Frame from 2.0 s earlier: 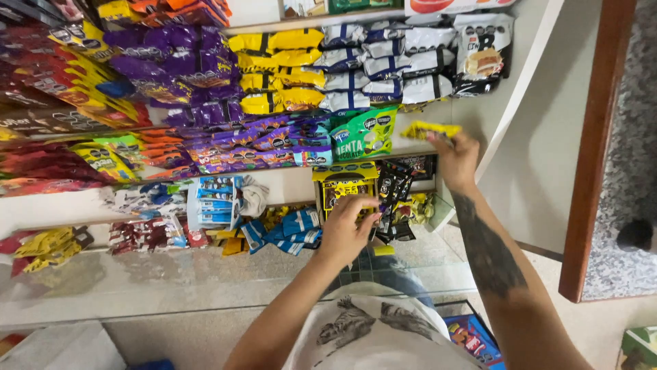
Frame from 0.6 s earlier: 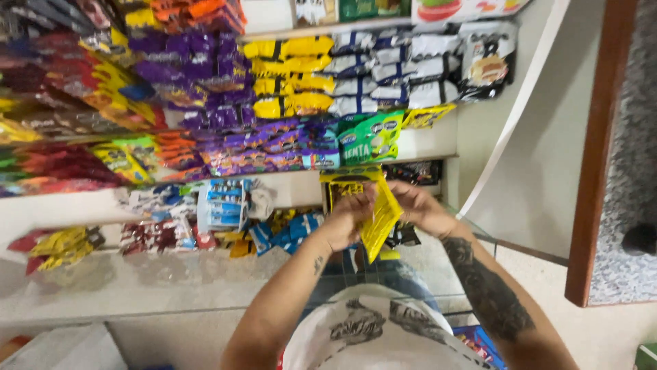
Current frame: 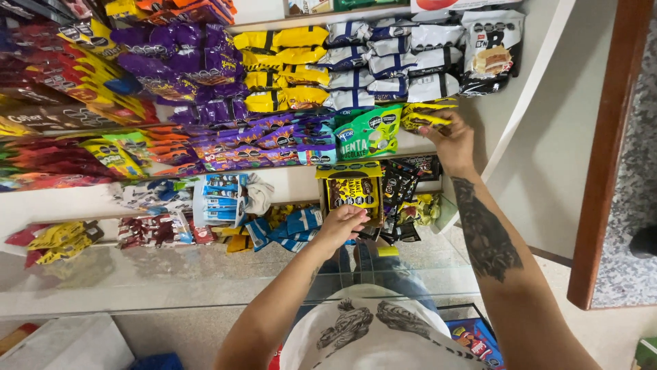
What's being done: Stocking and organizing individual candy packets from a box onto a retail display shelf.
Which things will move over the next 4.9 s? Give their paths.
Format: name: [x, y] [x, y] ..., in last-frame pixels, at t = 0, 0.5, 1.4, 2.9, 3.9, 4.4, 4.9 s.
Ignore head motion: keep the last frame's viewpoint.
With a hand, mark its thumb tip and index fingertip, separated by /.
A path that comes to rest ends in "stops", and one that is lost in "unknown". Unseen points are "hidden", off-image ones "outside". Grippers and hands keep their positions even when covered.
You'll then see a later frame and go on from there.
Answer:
yellow candy packet: [352, 193] [352, 193] [360, 201] [429, 116] [412, 140] hidden hidden
yellow candy packet: hidden hidden hidden [357, 201] [388, 211] [427, 125] [426, 122]
left hand: [366, 211]/[363, 213] [360, 207]/[354, 206] [353, 210]/[346, 186] [370, 219]/[374, 215] [367, 216]/[365, 213] [416, 157]/[398, 129] [421, 150]/[401, 116]
right hand: [419, 128]/[430, 117] [430, 124]/[430, 118] [420, 143]/[449, 129] [417, 128]/[443, 120] [383, 228]/[396, 182] [421, 148]/[458, 118] [415, 145]/[449, 108]

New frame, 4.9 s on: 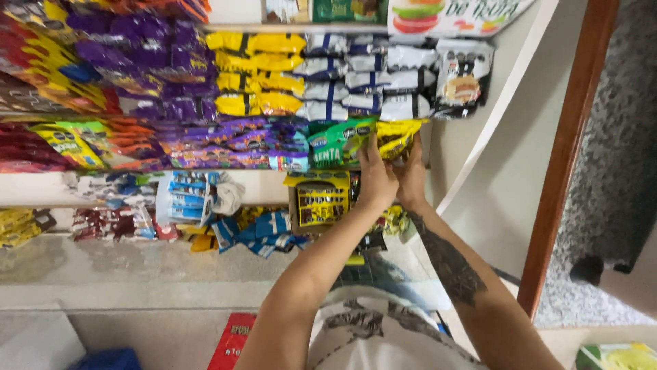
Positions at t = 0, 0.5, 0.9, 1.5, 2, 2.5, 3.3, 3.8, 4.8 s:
yellow candy packet: [322, 211] [322, 211] [350, 199] [405, 175] [391, 143] [390, 144] stops
yellow candy packet: hidden hidden hidden [316, 213] [316, 213] [316, 213] [316, 213] [329, 215] [390, 164]
left hand: [388, 167]/[371, 131] [360, 232]/[367, 229] [313, 203]/[317, 207] [383, 225]/[390, 215] [398, 185]/[394, 161] [390, 202]/[392, 173] [343, 221]/[349, 218] [317, 198]/[322, 197] [386, 208]/[393, 179]
right hand: [383, 161]/[418, 129] [391, 183]/[400, 177] [332, 210]/[333, 208] [400, 182]/[403, 176] [405, 157]/[426, 140] [391, 182]/[406, 129] [392, 173]/[421, 150] [364, 186]/[383, 165] [395, 162]/[387, 153]

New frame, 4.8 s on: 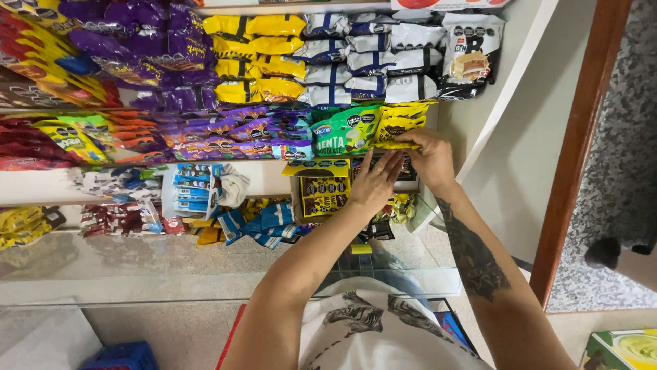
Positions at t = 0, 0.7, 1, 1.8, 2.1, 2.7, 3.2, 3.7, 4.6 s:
yellow candy packet: [398, 146] [393, 132] [409, 131] [426, 140] stops
left hand: [395, 192]/[401, 161] [392, 178]/[391, 163] [395, 146]/[367, 120] [411, 147]/[387, 109] [420, 142]/[417, 105] [423, 121]/[405, 113] [396, 129]/[399, 119] [314, 204]/[319, 181] [308, 179]/[306, 177]
right hand: [404, 144]/[395, 134] [398, 150]/[432, 124] [405, 147]/[436, 133] [407, 155]/[445, 143] [409, 160]/[453, 142] [412, 161]/[453, 132] [405, 179]/[438, 150] [334, 203]/[327, 190] [332, 212]/[329, 197]

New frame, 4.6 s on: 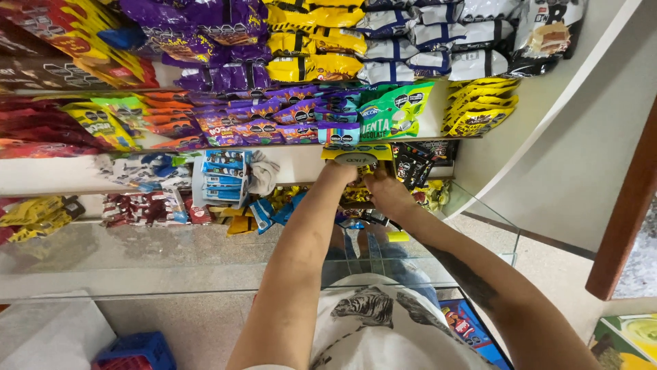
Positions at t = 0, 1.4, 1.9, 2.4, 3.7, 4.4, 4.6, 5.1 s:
yellow candy packet: [358, 191] [442, 111] [443, 96] [443, 92] [434, 90] [439, 88] stops
yellow candy packet: hidden [362, 178] [362, 178] [362, 178] [362, 178] [374, 183] [377, 189] [399, 192]
left hand: [347, 165]/[345, 164] [426, 158]/[431, 144] [425, 142]/[427, 122] [434, 128]/[438, 108] [437, 149]/[446, 128] [355, 185]/[354, 177] [359, 193]/[363, 181] [393, 218]/[386, 176]
right hand: [373, 200]/[370, 184] [464, 114]/[463, 103] [476, 98]/[467, 96] [471, 92]/[466, 82] [446, 90]/[461, 90] [397, 188]/[398, 183] [406, 184]/[404, 178] [396, 206]/[396, 178]

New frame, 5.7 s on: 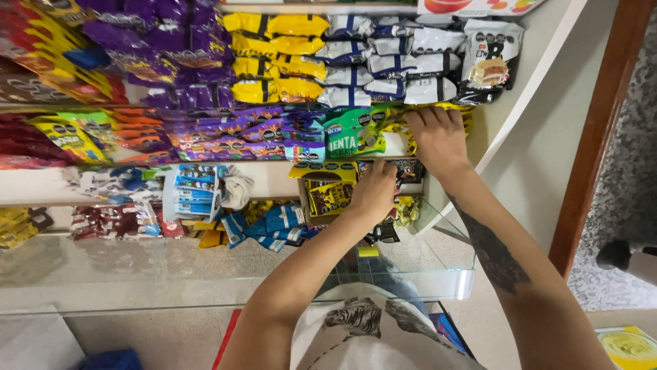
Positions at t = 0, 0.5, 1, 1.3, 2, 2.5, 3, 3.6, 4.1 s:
yellow candy packet: hidden hidden hidden hidden hidden [342, 211] [397, 220] [406, 137] [412, 137]
bunch of yellow candy packets: [331, 196] [331, 196] [331, 196] [331, 196] [339, 200] [327, 205] [362, 206] [415, 196] [421, 157]
left hand: [399, 192]/[391, 175] [403, 152]/[386, 124] [389, 137]/[379, 129] [347, 212]/[338, 206] [324, 197]/[336, 167] [334, 235]/[336, 203] [380, 233]/[376, 206] [417, 196]/[409, 182] [392, 168]/[388, 140]
right hand: [419, 125]/[411, 117] [420, 130]/[410, 116] [425, 127]/[430, 126] [400, 161]/[401, 156] [352, 188]/[346, 170] [360, 170]/[353, 180] [415, 211]/[413, 213] [428, 132]/[426, 136] [444, 162]/[445, 148]

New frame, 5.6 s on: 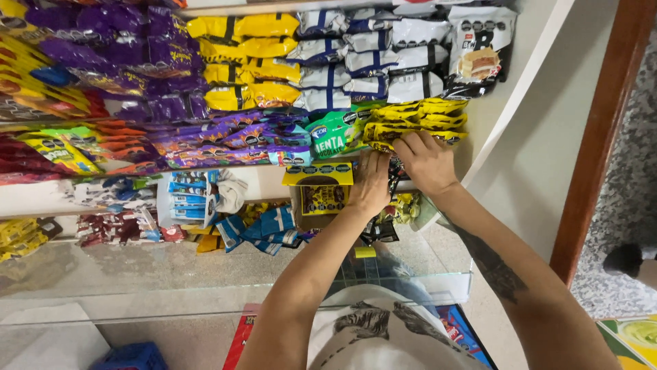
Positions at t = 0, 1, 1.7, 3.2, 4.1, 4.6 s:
bunch of yellow candy packets: [392, 136] [401, 141] [409, 142] [403, 140] stops
left hand: [382, 181]/[390, 156] [388, 157]/[375, 131] [393, 164]/[371, 123] [416, 155]/[385, 131] [409, 188]/[388, 140] [330, 237]/[319, 220]
right hand: [398, 147]/[398, 143] [392, 176]/[412, 142] [414, 158]/[419, 155] [382, 200]/[393, 162] [452, 180]/[489, 136] [351, 211]/[359, 203]

